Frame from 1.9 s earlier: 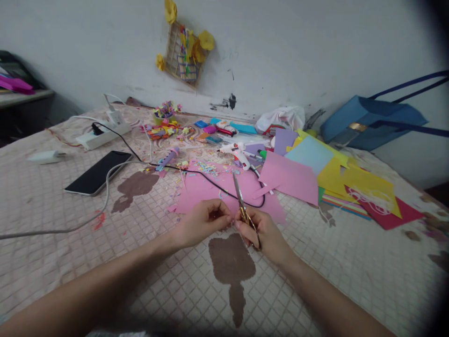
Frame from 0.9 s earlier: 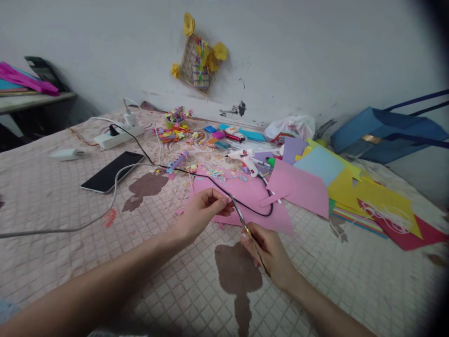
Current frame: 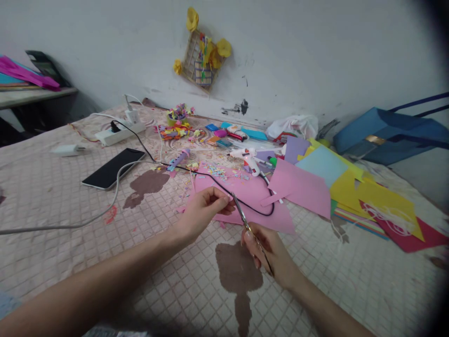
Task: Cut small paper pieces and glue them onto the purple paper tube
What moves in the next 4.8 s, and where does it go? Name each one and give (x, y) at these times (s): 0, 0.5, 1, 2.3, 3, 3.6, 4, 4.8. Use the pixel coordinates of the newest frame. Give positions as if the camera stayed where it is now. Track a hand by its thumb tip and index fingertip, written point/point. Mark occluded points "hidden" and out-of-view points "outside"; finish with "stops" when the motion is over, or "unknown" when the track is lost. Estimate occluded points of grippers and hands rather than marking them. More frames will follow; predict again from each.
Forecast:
gold-handled scissors: (247, 227) (246, 227) (247, 227) (253, 228) (256, 221) (265, 208) (264, 208) (248, 215)
small pink paper strip: (222, 225) (222, 225) (222, 225) (222, 225) (222, 225) (222, 225) (224, 222) (239, 225)
left hand: (232, 198)/(229, 202) (231, 198)/(228, 203) (232, 197)/(229, 202) (233, 202)/(229, 207) (205, 196)/(209, 200) (221, 222)/(227, 223) (221, 224)/(225, 229) (241, 227)/(237, 222)
right hand: (243, 232)/(250, 249) (242, 232)/(250, 249) (243, 232)/(251, 248) (248, 235)/(261, 251) (251, 224)/(254, 239) (265, 209)/(261, 224) (264, 210)/(259, 226) (237, 228)/(241, 231)

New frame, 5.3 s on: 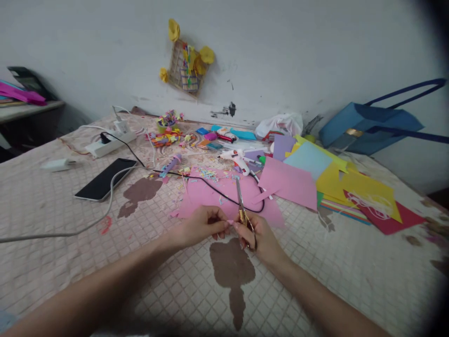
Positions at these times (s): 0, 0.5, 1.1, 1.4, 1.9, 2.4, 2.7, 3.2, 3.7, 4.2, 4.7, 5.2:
gold-handled scissors: (242, 213) (242, 212) (240, 215) (246, 210) (243, 202) (246, 204) (244, 204) (249, 201) (245, 205) (243, 207) (244, 205) (236, 220)
small pink paper strip: (231, 223) (231, 222) (230, 227) (234, 220) (232, 211) (235, 214) (234, 215) (231, 212) (234, 215) (232, 219) (232, 216) (222, 195)
left hand: (235, 225)/(228, 229) (233, 221)/(228, 228) (235, 226)/(228, 230) (210, 215)/(211, 216) (167, 211)/(169, 215) (187, 165)/(190, 168) (226, 201)/(224, 201) (230, 213)/(226, 217) (235, 215)/(230, 219) (236, 218)/(230, 222) (234, 216)/(229, 220) (221, 193)/(221, 198)
right hand: (232, 222)/(235, 228) (233, 224)/(237, 231) (230, 227)/(234, 232) (237, 219)/(240, 224) (234, 211)/(236, 215) (236, 213)/(239, 217) (236, 217)/(237, 218) (240, 207)/(241, 215) (236, 216)/(238, 219) (234, 219)/(237, 223) (235, 214)/(238, 220) (229, 224)/(234, 236)

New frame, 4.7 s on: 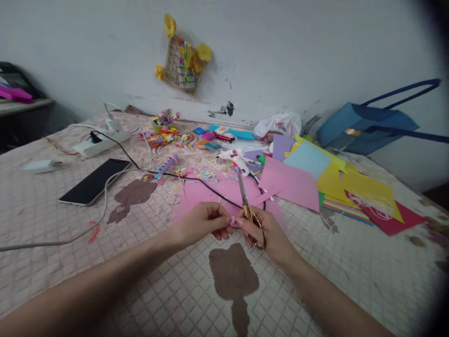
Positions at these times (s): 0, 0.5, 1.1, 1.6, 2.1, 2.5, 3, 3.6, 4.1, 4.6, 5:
gold-handled scissors: (246, 208) (237, 225) (236, 225) (236, 225) (236, 225) (237, 225) (237, 224) (244, 216) (234, 223) (233, 226) (233, 226)
small pink paper strip: (234, 221) (222, 197) (221, 197) (221, 197) (221, 196) (220, 196) (221, 196) (227, 204) (220, 196) stops
left hand: (236, 220)/(229, 224) (221, 196)/(221, 201) (220, 196)/(220, 201) (220, 196)/(220, 201) (222, 195)/(219, 201) (222, 194)/(219, 199) (222, 196)/(219, 201) (227, 203)/(225, 208) (220, 195)/(219, 202) stops
right hand: (236, 218)/(239, 224) (230, 229)/(235, 242) (229, 231)/(235, 243) (229, 231)/(236, 244) (230, 230)/(237, 243) (230, 231)/(237, 245) (234, 227)/(231, 241) (236, 221)/(238, 234) (229, 227)/(232, 242) (226, 231)/(232, 245) (224, 229)/(232, 245)

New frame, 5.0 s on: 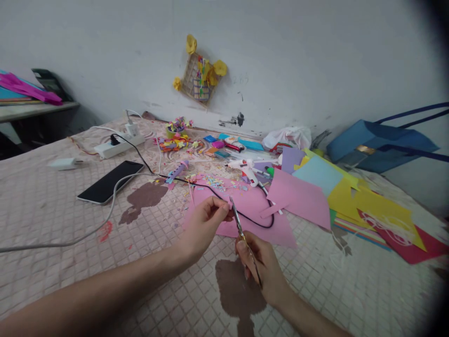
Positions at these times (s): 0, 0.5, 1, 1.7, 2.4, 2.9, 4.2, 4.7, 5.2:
gold-handled scissors: (243, 238) (243, 236) (242, 236) (243, 233) (258, 228) (263, 222) (257, 226) (251, 231) (246, 237)
small pink paper strip: (230, 205) (230, 205) (230, 204) (230, 204) (249, 234) (247, 229) (243, 234) (238, 213) (232, 206)
left hand: (230, 204)/(229, 212) (230, 204)/(229, 211) (230, 203)/(229, 211) (229, 204)/(229, 210) (245, 240)/(255, 244) (246, 226)/(246, 229) (246, 235)/(239, 238) (239, 212)/(233, 217) (233, 204)/(230, 210)
right hand: (235, 240)/(241, 257) (234, 240)/(240, 255) (235, 239)/(242, 256) (240, 235)/(239, 252) (251, 241)/(252, 242) (251, 229)/(253, 239) (245, 233)/(246, 239) (247, 233)/(250, 250) (240, 239)/(243, 255)

